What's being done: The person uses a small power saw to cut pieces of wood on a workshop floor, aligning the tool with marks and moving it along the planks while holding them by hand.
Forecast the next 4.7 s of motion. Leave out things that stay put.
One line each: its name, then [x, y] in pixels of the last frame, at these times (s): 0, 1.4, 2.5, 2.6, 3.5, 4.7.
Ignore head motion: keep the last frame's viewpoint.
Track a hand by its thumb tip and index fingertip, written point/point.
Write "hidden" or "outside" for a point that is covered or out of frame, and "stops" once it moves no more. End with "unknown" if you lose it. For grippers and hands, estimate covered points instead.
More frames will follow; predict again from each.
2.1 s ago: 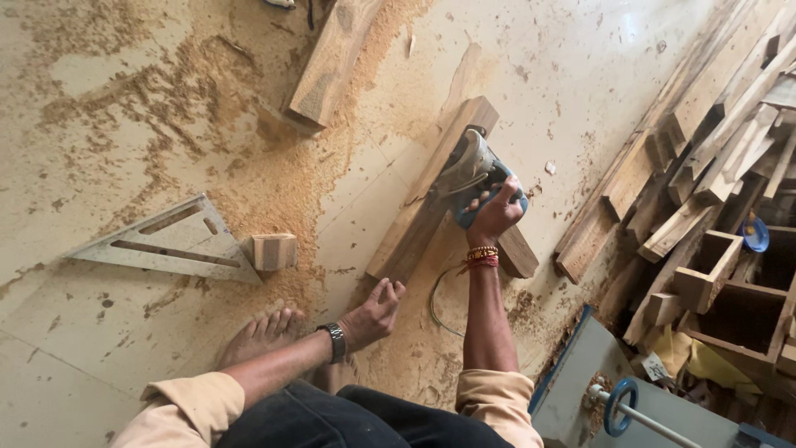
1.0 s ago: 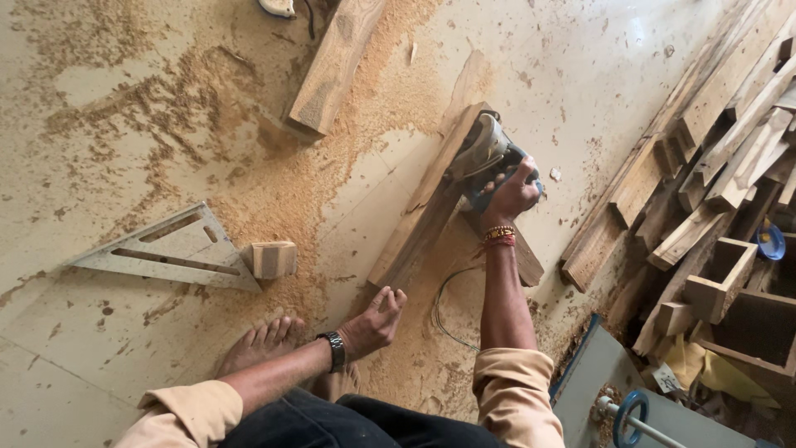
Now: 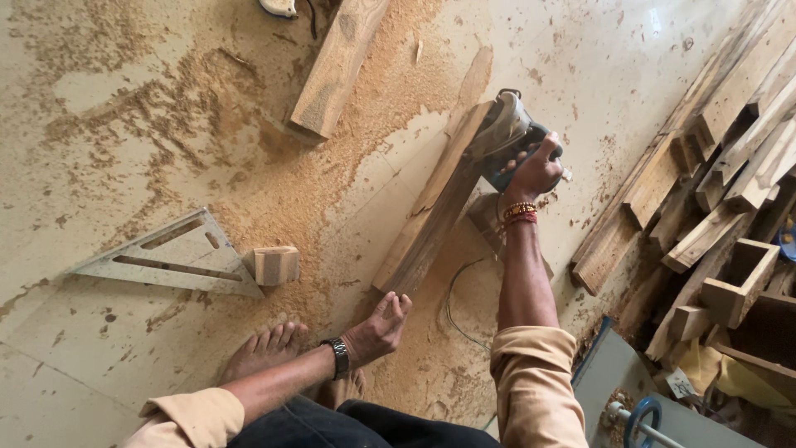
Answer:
blue handheld circular saw: [512, 141] [558, 249] [528, 256] [526, 255] [533, 258] [525, 250]
tapered wooden beam: [435, 202] [452, 208] [455, 211] [452, 210] [489, 243] [484, 247]
left hand: [386, 319]/[392, 306] [392, 296]/[399, 247] [371, 278]/[405, 255] [373, 281]/[404, 252] [461, 320]/[428, 247] [428, 334]/[441, 292]
right hand: [557, 134]/[532, 148] [626, 277]/[598, 274] [562, 313]/[560, 301] [560, 312]/[559, 300] [560, 293]/[565, 296] [550, 293]/[553, 294]

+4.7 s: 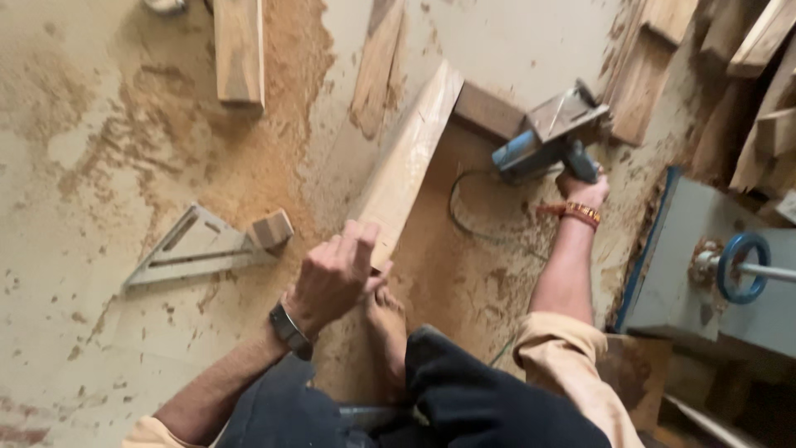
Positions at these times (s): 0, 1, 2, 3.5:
tapered wooden beam: [408, 164] [399, 162] [405, 152] [377, 222]
left hand: [387, 265]/[367, 225] [372, 257]/[347, 208] [383, 223]/[367, 202] [295, 318]/[360, 349]
right hand: [604, 171]/[604, 171] [603, 175]/[602, 171] [599, 177]/[597, 171] [591, 178]/[586, 171]

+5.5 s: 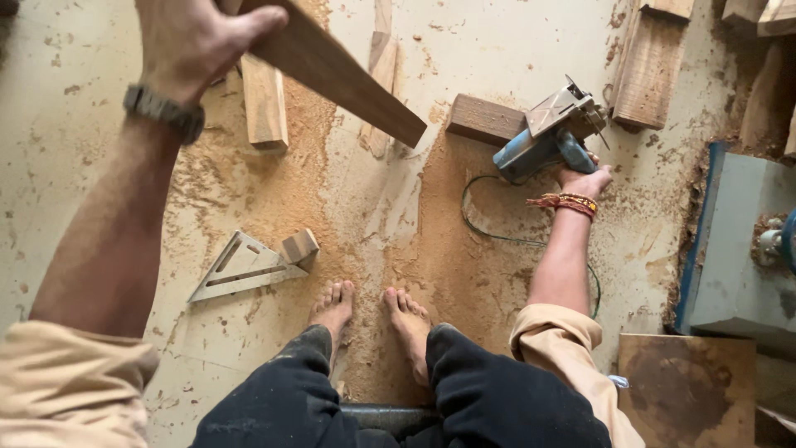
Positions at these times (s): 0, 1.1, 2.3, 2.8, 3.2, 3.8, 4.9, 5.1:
blue handheld circular saw: [552, 133] [546, 137] [562, 192] [588, 215] [591, 218] [591, 216] [589, 220] [594, 227]
tapered wooden beam: [330, 68] [407, 174] [414, 176] stops
left hand: [271, 15]/outside [363, 244]/[350, 264] [346, 305]/[349, 281] [337, 297]/[345, 271] [339, 290]/[344, 261] [335, 286]/[339, 259] [328, 301]/[330, 280] [329, 296]/[331, 278]
right hand: [612, 164]/[596, 154] [610, 172]/[595, 163] [629, 217]/[609, 211] [648, 244]/[636, 240] [632, 241]/[632, 240] [626, 248]/[626, 243] [628, 248]/[616, 239] [633, 261]/[616, 249]

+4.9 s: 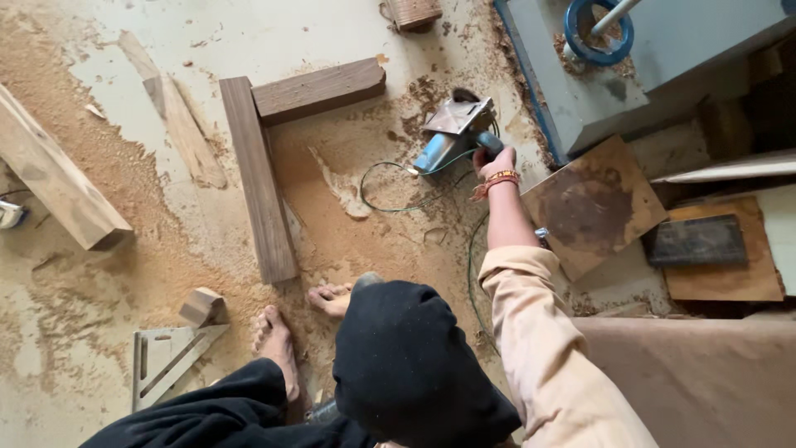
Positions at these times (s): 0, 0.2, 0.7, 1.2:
blue handheld circular saw: [456, 131] [464, 134] [461, 147] [461, 147]
left hand: [275, 321]/[267, 302] [275, 316]/[267, 299] [284, 301]/[275, 283] [261, 303]/[235, 286]
right hand: [505, 137]/[491, 135] [514, 146]/[497, 143] [513, 162]/[492, 167] [412, 220]/[393, 228]

